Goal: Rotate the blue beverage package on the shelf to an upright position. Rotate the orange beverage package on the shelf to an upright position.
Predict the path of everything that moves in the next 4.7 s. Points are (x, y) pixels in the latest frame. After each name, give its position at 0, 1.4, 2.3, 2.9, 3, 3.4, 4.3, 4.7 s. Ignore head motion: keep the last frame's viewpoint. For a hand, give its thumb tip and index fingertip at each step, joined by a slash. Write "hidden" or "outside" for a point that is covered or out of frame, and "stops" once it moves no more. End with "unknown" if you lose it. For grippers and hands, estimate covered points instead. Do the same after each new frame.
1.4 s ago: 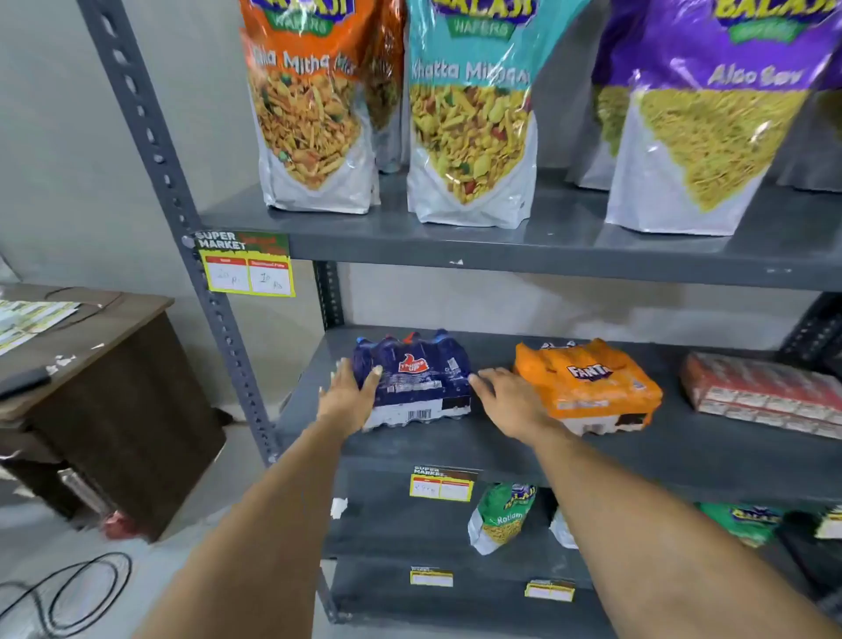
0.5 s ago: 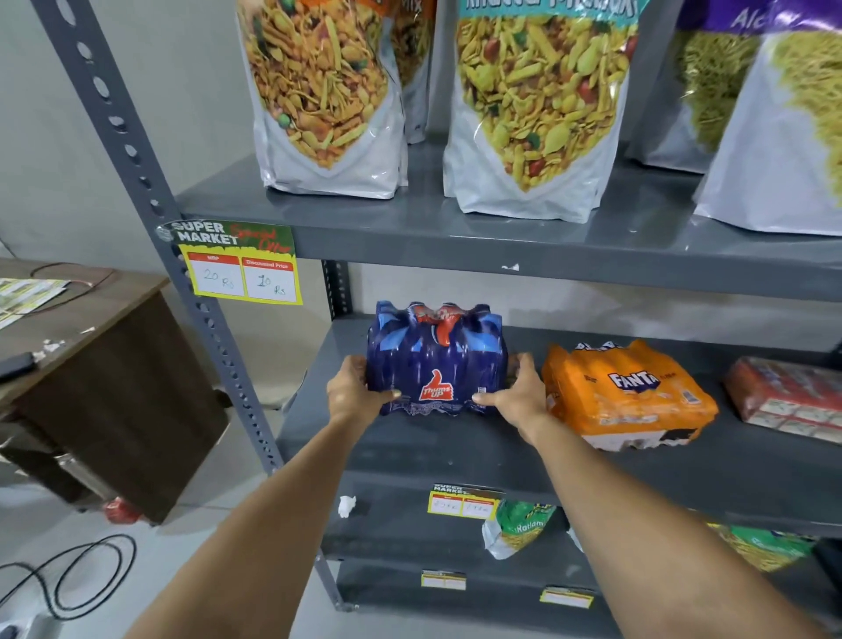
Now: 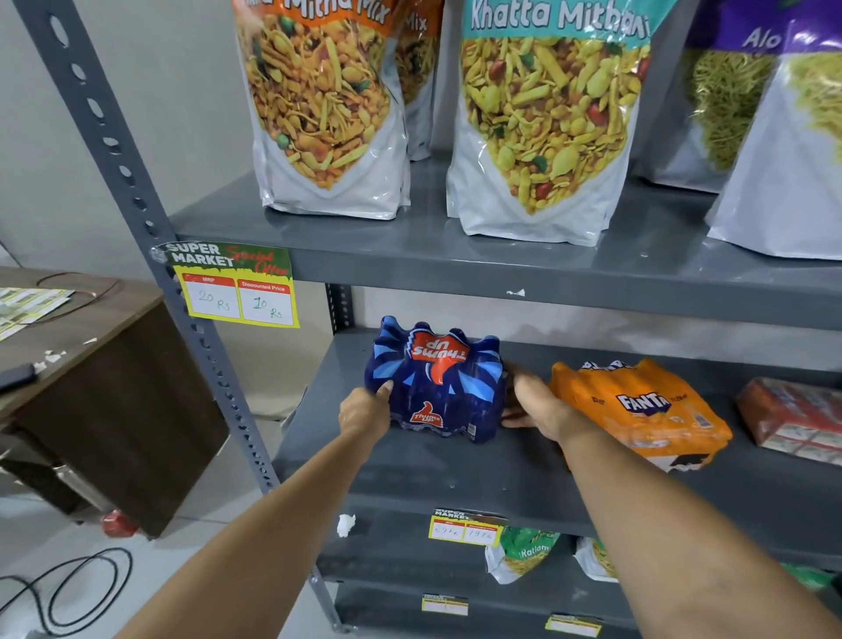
blue Thums Up bottle pack: (435, 379) (409, 389) (345, 408) stops
orange Fanta bottle pack: (642, 412) (642, 412) (630, 421) (638, 403) (636, 414) (629, 416) (622, 412) (608, 410)
left hand: (384, 381)/(379, 409) (353, 341)/(362, 360) (605, 409)/(572, 415) (615, 447)/(578, 408) (613, 454)/(576, 416) (590, 430)/(584, 438) (625, 392)/(604, 385) (584, 363)/(562, 364)
right hand: (511, 367)/(494, 382) (455, 367)/(465, 364) (689, 404)/(695, 420) (704, 453)/(703, 434) (709, 474)/(705, 442) (732, 402)/(700, 424) (700, 348)/(682, 341) (679, 355)/(667, 341)

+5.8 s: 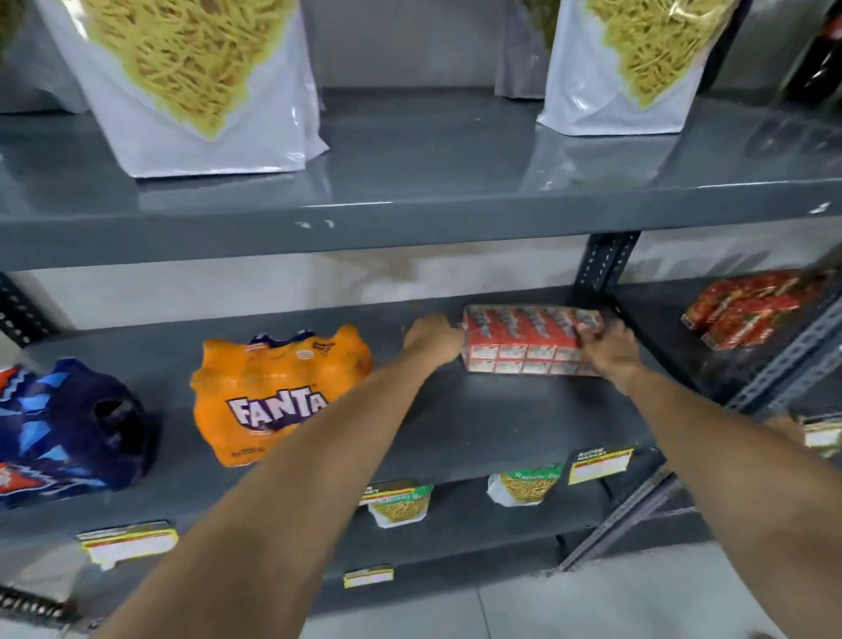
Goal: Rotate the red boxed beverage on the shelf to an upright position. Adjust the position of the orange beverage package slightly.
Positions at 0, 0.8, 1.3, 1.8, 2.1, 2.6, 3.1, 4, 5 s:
orange Fanta bottle pack: (279, 394) (279, 394) (279, 394) (279, 394) (279, 394) (279, 394) (279, 394) (291, 400) (383, 398)
red shrink-wrapped juice carton pack: (531, 340) (529, 346) (522, 359) (509, 366) (497, 358) (543, 376) (561, 381) (575, 373) (575, 373)
left hand: (462, 323)/(438, 329) (469, 354)/(461, 363) (568, 365)/(498, 343) (496, 374)/(504, 344) (463, 344)/(464, 336) (501, 343)/(493, 357) (525, 349)/(510, 365) (212, 361)/(191, 385) (313, 358)/(288, 393)
right hand: (577, 326)/(601, 334) (619, 317)/(605, 313) (584, 326)/(589, 362) (532, 302)/(539, 305) (540, 309)/(542, 313) (607, 342)/(606, 343) (628, 350)/(628, 351) (328, 363)/(328, 341) (411, 334)/(426, 341)

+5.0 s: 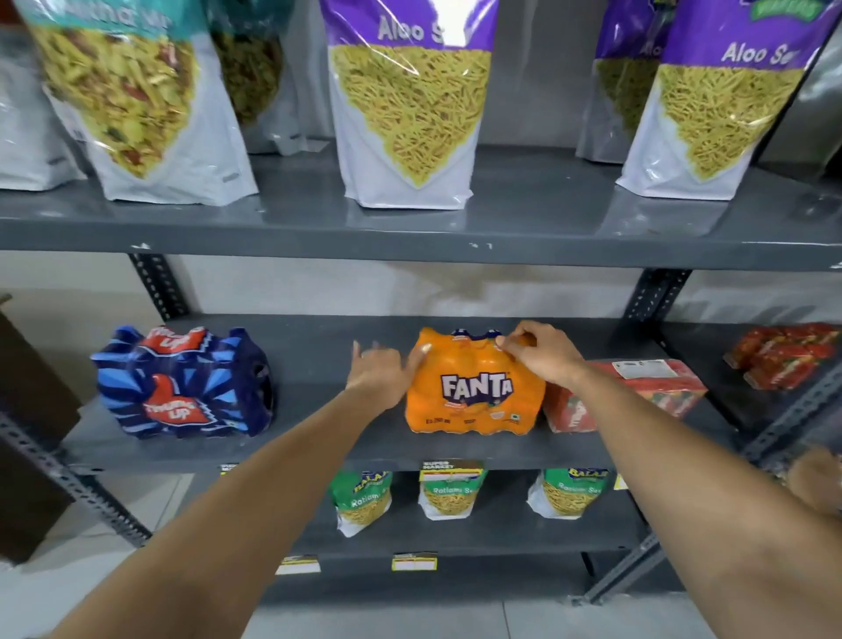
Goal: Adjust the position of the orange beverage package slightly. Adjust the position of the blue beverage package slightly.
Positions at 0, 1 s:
blue Thums Up bottle pack: (184, 382) (263, 380)
orange Fanta bottle pack: (475, 382) (437, 385)
left hand: (422, 346)/(392, 374) (144, 338)/(143, 373)
right hand: (498, 336)/(506, 344) (237, 363)/(248, 341)

